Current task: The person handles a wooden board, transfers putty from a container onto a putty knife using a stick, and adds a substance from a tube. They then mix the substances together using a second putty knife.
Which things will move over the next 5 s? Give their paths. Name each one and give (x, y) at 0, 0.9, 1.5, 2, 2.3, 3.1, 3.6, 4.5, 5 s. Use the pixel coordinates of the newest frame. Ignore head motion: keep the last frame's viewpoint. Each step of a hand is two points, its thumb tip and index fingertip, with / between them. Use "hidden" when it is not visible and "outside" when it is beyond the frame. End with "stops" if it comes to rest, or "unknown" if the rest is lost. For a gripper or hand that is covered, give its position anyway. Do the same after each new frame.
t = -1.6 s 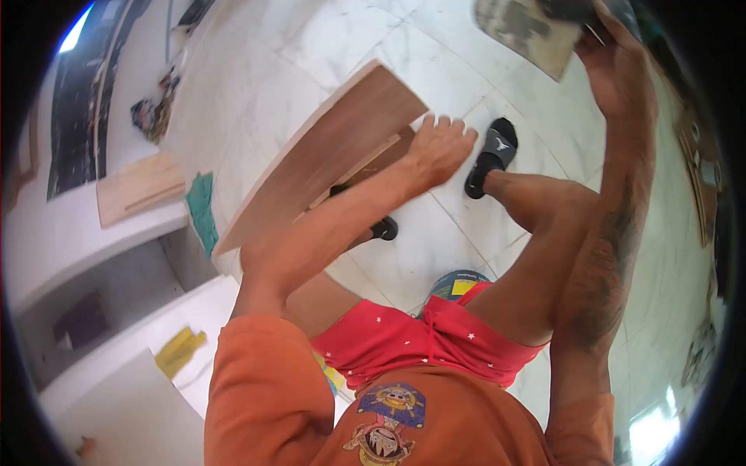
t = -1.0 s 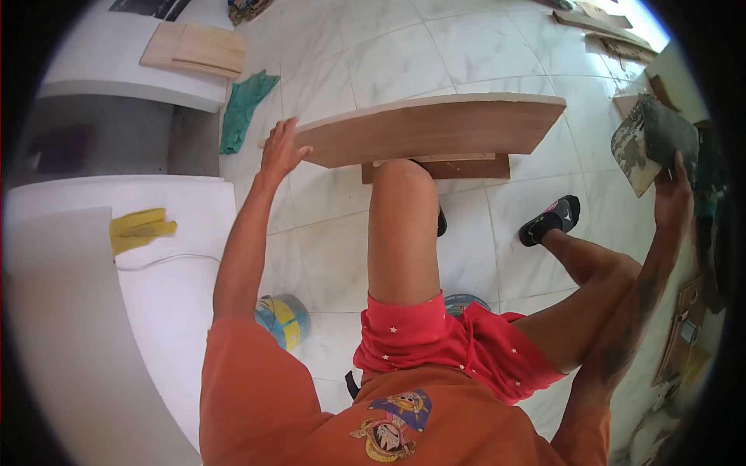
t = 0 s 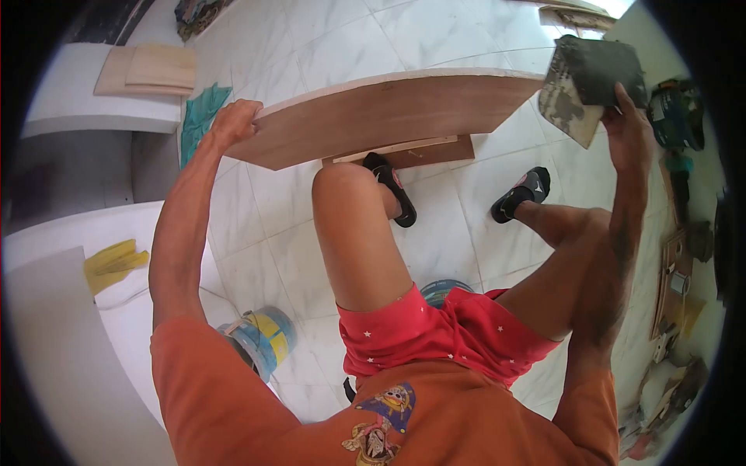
large brown wooden board: (379, 114) (394, 121) (390, 119) (428, 120) (436, 125) (345, 110) (250, 132) (214, 178) (160, 163)
pair of wide metal putty knives: (586, 87) (588, 118) (620, 133) (630, 139) (641, 149) (592, 118) (468, 97) (272, 76) (251, 79)
left hand: (251, 126)/(255, 116) (258, 144)/(257, 134) (261, 150)/(259, 140) (429, 114)/(447, 75) (485, 105)/(483, 86) (273, 95)/(266, 69) (152, 184)/(140, 163) (135, 257)/(120, 240) (88, 266)/(77, 255)
right hand: (616, 91)/(611, 85) (603, 120)/(599, 108) (643, 129)/(637, 111) (653, 143)/(644, 136) (661, 153)/(649, 150) (604, 111)/(624, 100) (489, 101)/(462, 90) (299, 125)/(294, 103) (222, 93)/(220, 58)

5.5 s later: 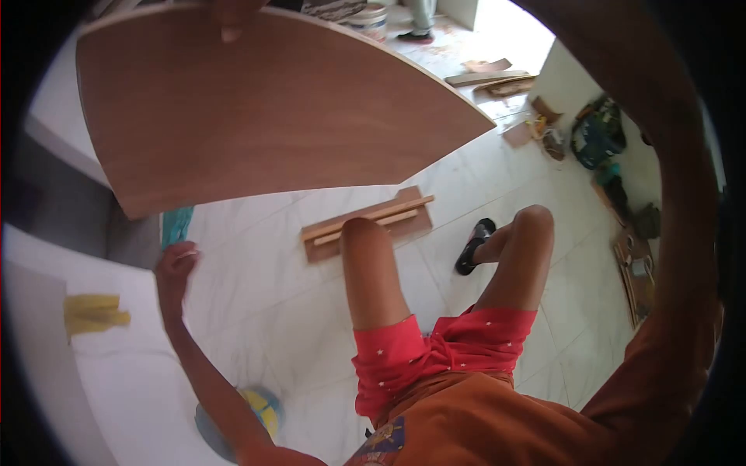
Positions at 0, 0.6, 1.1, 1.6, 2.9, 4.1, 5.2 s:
large brown wooden board: (255, 160) (321, 124) (382, 157) (367, 196) (375, 194) stops
pair of wide metal putty knives: (378, 110) (539, 69) (538, 150) (536, 167) (530, 176) (529, 179) (516, 167)

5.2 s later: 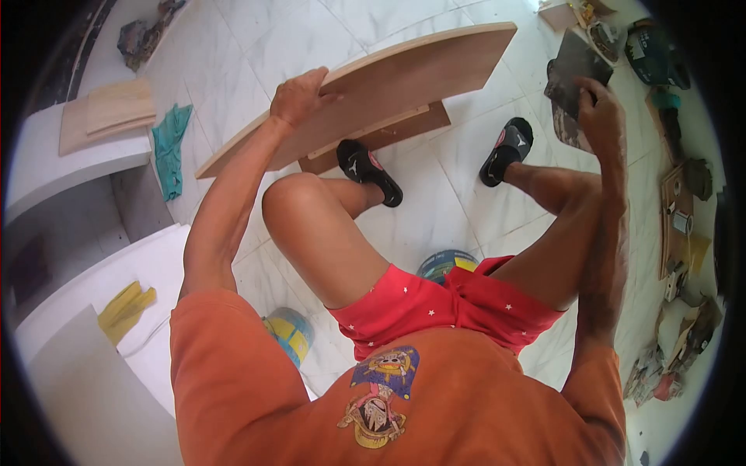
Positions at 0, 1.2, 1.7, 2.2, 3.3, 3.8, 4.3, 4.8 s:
large brown wooden board: (367, 96) (391, 100) (385, 86) stops
pair of wide metal putty knives: (577, 89) (586, 95) (591, 100) (608, 120) (642, 185) (663, 183) (692, 186) (707, 202)
dark blue bucket with yellow label: (448, 267) (448, 267) (448, 267) hidden (476, 267) (448, 261) (547, 244) (571, 241)
left hand: (340, 95)/(319, 83) (420, 94)/(402, 46) (391, 39)/(356, 8) (393, 183)/(373, 179) (498, 284)/(488, 281) (484, 298)/(483, 298) (596, 271)/(577, 269) (613, 277)/(601, 269)
right hand: (584, 87)/(577, 76) (594, 95)/(587, 86) (603, 105)/(593, 91) (619, 129)/(610, 110) (644, 195)/(647, 181) (663, 197)/(662, 184) (693, 196)/(690, 187) (707, 209)/(708, 201)

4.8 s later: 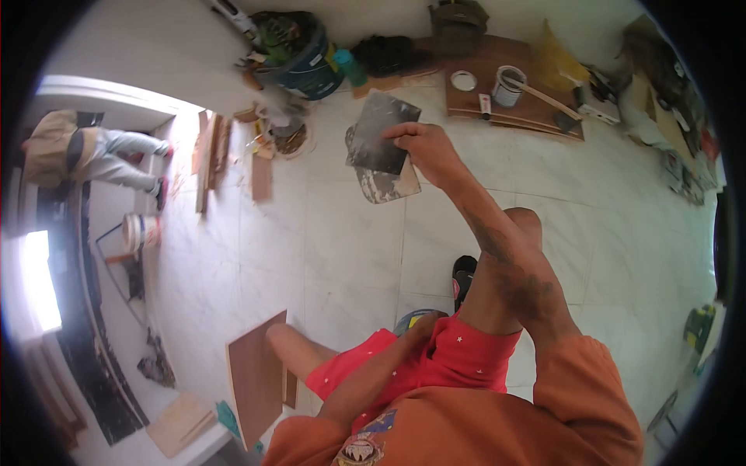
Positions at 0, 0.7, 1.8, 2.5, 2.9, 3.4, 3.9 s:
pair of wide metal putty knives: (384, 146) (425, 130) (478, 204) (538, 149) (545, 142) (540, 110) (508, 15)
left hand: (452, 327)/(445, 325) (422, 314)/(424, 306) (467, 335)/(458, 330) (517, 258)/(503, 254) (507, 246)/(496, 246) (466, 74)/(497, 102) (500, 25)/(495, 16)
right hand: (397, 142)/(384, 137) (449, 132)/(436, 118) (502, 207)/(493, 197) (553, 150)/(545, 143) (558, 148)/(547, 138) (559, 113)/(550, 101) (537, 23)/(525, 15)

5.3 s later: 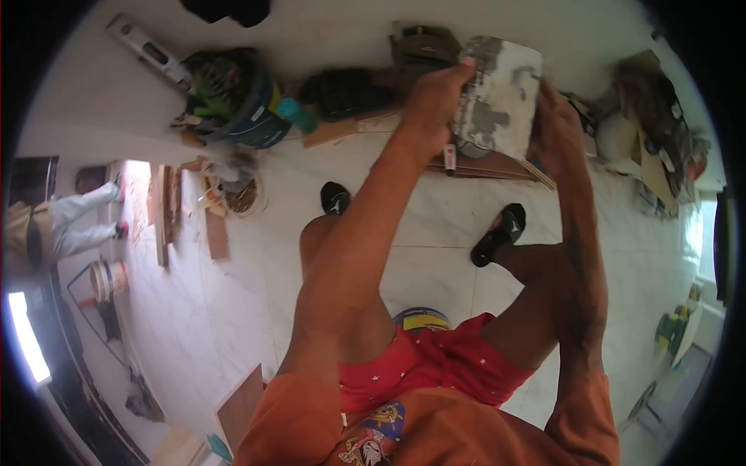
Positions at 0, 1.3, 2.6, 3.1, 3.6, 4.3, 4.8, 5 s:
pair of wide metal putty knives: (498, 98) (446, 66) (446, 65) (448, 66) (444, 70) (451, 102) (461, 125) (473, 117)
long wooden stick: (537, 174) (523, 124) (520, 144) (528, 149) (537, 150) (551, 153) (562, 147) (568, 147)
left hand: (470, 59)/(486, 73) (406, 35)/(416, 39) (409, 37)/(420, 39) (414, 40)/(428, 44) (417, 47)/(428, 52) (439, 80)/(447, 89) (449, 109)/(451, 114) (461, 100)/(466, 104)
right hand: (529, 96)/(524, 76) (522, 117)/(518, 124) (527, 134)/(519, 141) (546, 142)/(536, 147) (560, 150)/(550, 151) (576, 156)/(563, 157) (593, 155)/(577, 155) (601, 152)/(582, 153)

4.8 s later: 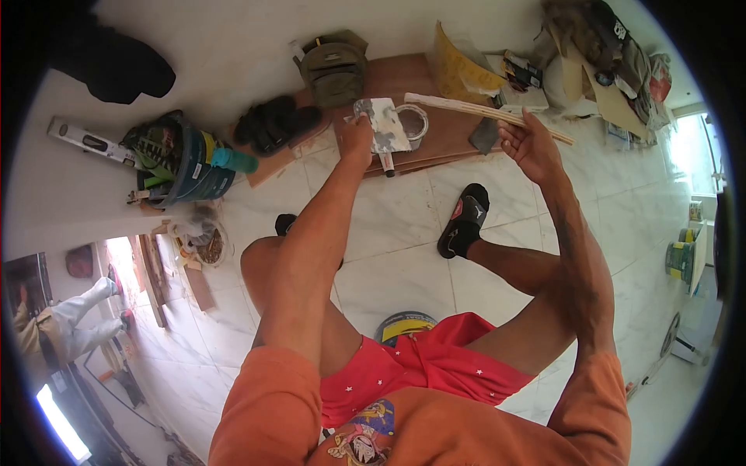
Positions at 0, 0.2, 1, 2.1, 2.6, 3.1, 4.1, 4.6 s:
pair of wide metal putty knives: (380, 125) (384, 113) (286, 112) (265, 98) (271, 97) (273, 95) (278, 92) (302, 81)
long wooden stick: (490, 113) (493, 111) (446, 102) (408, 89) (412, 84) (420, 85) (433, 101) (427, 120)
left hand: (361, 113)/(368, 116) (364, 101)/(374, 102) (245, 104)/(271, 97) (226, 96)/(247, 90) (231, 94)/(253, 89) (234, 94)/(256, 92) (235, 82)/(258, 80) (260, 68)/(284, 79)
right hand: (526, 109)/(507, 116) (530, 104)/(508, 112) (516, 113)/(471, 98) (485, 128)/(455, 93) (473, 109)/(449, 80) (473, 116)/(452, 81) (427, 105)/(435, 103) (418, 124)/(421, 123)

